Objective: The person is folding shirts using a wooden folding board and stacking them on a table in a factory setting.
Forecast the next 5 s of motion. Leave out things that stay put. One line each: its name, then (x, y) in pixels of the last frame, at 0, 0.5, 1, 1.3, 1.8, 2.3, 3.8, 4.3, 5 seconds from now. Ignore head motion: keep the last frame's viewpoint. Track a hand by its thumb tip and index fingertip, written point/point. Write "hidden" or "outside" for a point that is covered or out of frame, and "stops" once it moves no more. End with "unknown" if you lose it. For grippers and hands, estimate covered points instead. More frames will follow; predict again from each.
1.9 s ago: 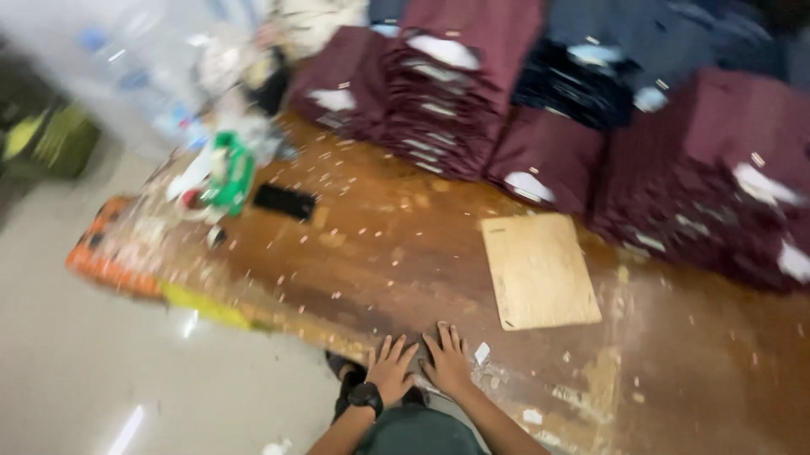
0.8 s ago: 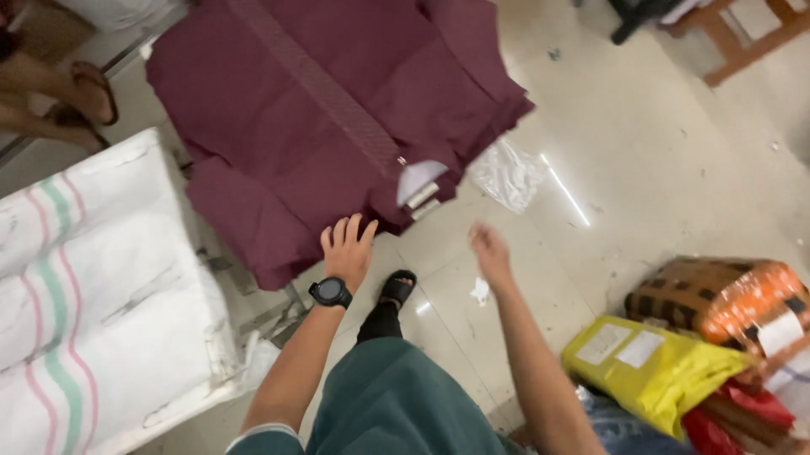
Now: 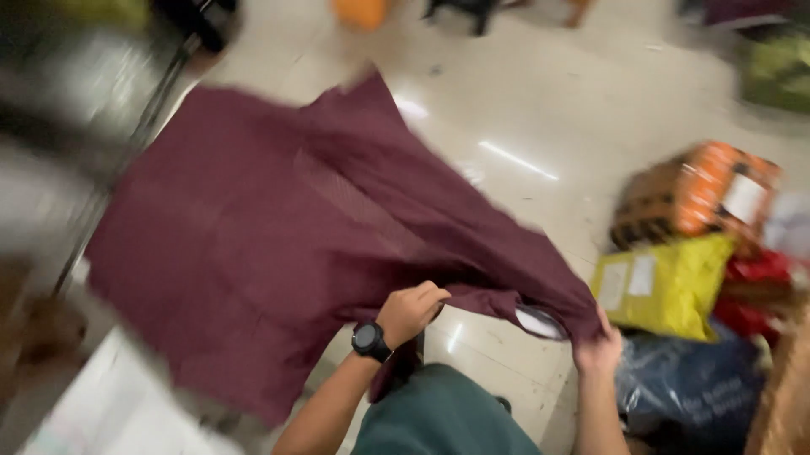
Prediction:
maroon shirt: (380, 227) (636, 452) outside outside outside outside outside stops
left hand: (437, 301)/(446, 296) outside outside outside outside outside outside outside outside
right hand: (593, 315)/(592, 299) outside unknown

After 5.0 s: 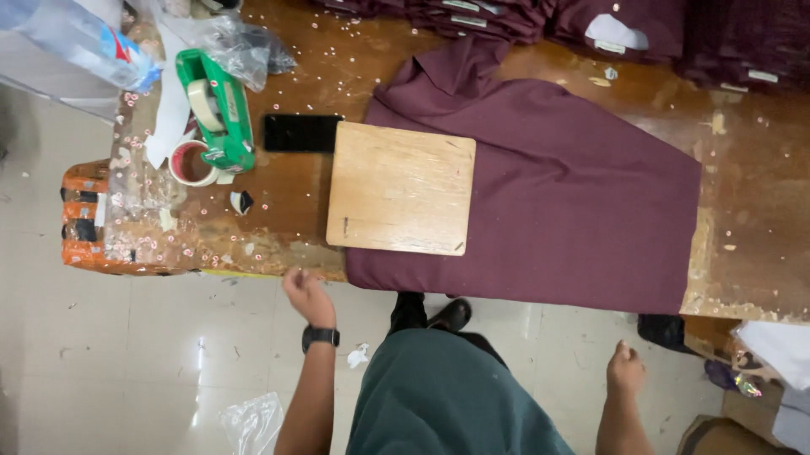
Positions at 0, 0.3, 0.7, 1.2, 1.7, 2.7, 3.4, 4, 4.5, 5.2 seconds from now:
maroon shirt: (525, 190) (525, 190) (542, 236) (547, 186) (544, 187) (538, 174) (544, 202) (535, 211) (529, 213) (540, 209)
left hand: (310, 272)/(301, 264) (384, 303)/(371, 284) (375, 343)/(369, 337) (413, 181)/(399, 162) (487, 239)/(491, 214) (422, 86)/(390, 66) (415, 196)/(400, 189) (405, 197)/(393, 201) (398, 205)/(388, 200) (396, 206)/(387, 209)
right hand: (622, 339)/(623, 349) (582, 304)/(558, 296) (638, 352)/(637, 335) (646, 250)/(681, 242) (527, 258)/(536, 233) (637, 122)/(640, 114) (626, 222)/(632, 198) (703, 217)/(701, 215) (681, 192)/(696, 174) (681, 171)/(713, 160)

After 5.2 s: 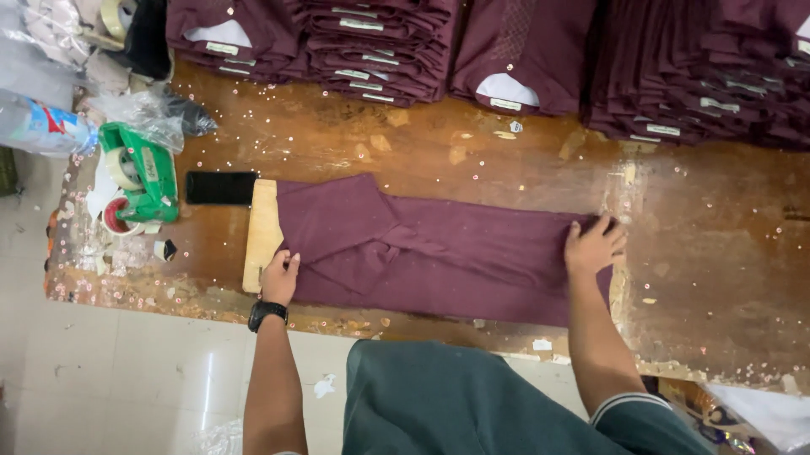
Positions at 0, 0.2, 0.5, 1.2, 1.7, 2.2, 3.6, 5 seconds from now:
wooden folding board: (262, 234) (262, 234) (262, 234) (262, 234) (262, 234) (262, 234) (262, 234) (341, 265)
maroon shirt: (443, 255) (443, 256) (443, 259) (428, 261) (436, 259) (439, 260) (384, 264) (298, 244)
left hand: (296, 253)/(291, 255) (291, 250)/(289, 248) (289, 246)/(289, 246) (391, 284)/(392, 256) (465, 284)/(461, 260) (571, 344)/(572, 308) (486, 337)/(467, 312) (269, 334)/(262, 325)
right hand: (572, 221)/(601, 212) (478, 211)/(486, 202) (387, 228)/(387, 219) (426, 268)/(429, 244) (565, 265)/(576, 244) (612, 239)/(621, 218) (499, 282)/(493, 277) (348, 208)/(347, 194)

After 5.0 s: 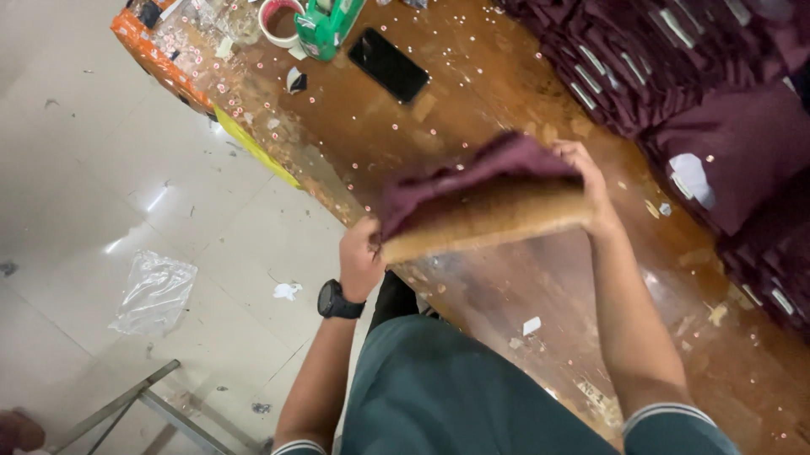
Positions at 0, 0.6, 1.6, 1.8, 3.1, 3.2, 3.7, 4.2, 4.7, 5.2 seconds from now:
wooden folding board: (487, 221) (476, 282) (475, 282) (485, 300) (672, 298) stops
maroon shirt: (478, 177) (466, 201) (475, 205) (477, 201) (498, 264) (523, 295) (670, 397) outside outside outside
left hand: (385, 235)/(385, 222) (422, 261)/(411, 251) (458, 184)/(462, 158) (459, 179)/(462, 152) (463, 258)/(463, 233) (495, 281)/(501, 256) (681, 397)/(692, 371) outside outside outside
right hand: (549, 180)/(554, 167) (527, 242)/(534, 234) (482, 286)/(476, 287) (501, 329)/(495, 330) (527, 310)/(534, 300) (551, 337)/(561, 325) (700, 439)/(707, 423) outside outside outside

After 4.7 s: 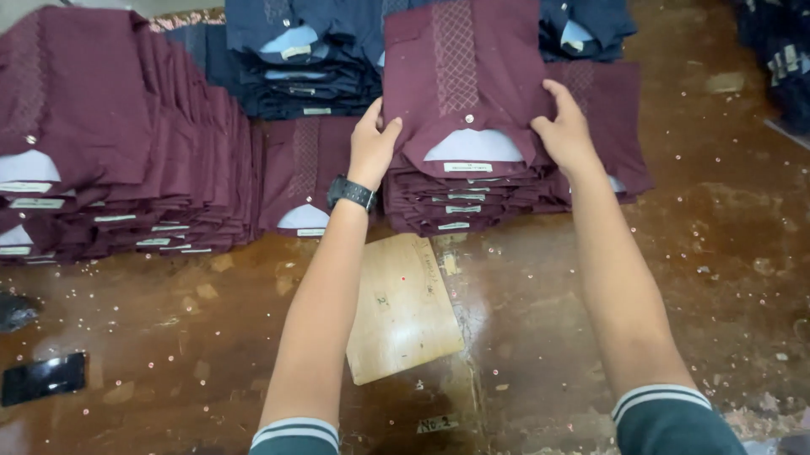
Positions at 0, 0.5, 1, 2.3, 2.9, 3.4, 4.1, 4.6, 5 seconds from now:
maroon shirt: hidden hidden hidden outside outside outside outside outside (420, 386)
left hand: (396, 120)/(393, 97) (386, 236)/(376, 213) outside outside outside outside outside outside outside
right hand: (540, 120)/(545, 79) (525, 227)/(532, 219) outside outside outside outside outside outside (400, 272)/(390, 271)

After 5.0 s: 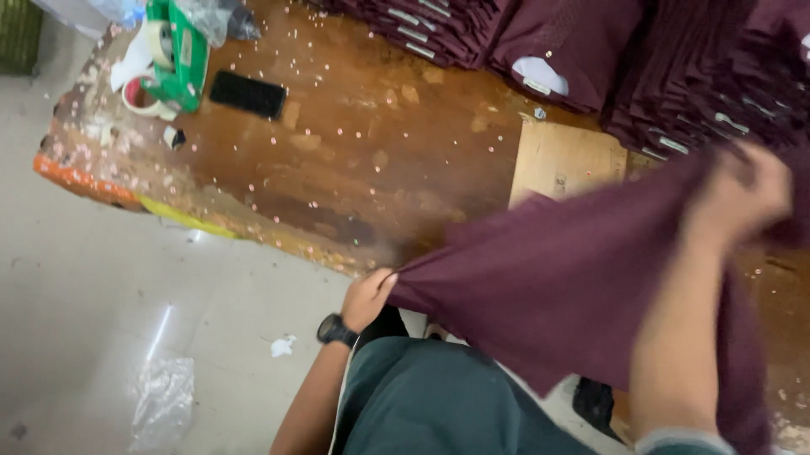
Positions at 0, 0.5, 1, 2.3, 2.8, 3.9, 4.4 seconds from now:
wooden folding board: (567, 166) (567, 166) hidden (732, 273) (487, 199) (327, 166) (327, 166)
maroon shirt: (595, 278) (443, 198) (448, 198) (444, 209) (403, 198) (467, 193) (456, 216)
left hand: (393, 276)/(394, 276) (301, 205)/(290, 181) (382, 124)/(380, 102) (478, 191)/(484, 177) (275, 184)/(277, 172) (229, 232)/(223, 223) (256, 288)/(261, 278)
right hand: (725, 158)/(725, 151) (424, 183)/(436, 158) (525, 186)/(549, 172) (780, 331)/(778, 338) (555, 216)/(559, 213) (486, 343)/(485, 344) (479, 355)/(479, 340)

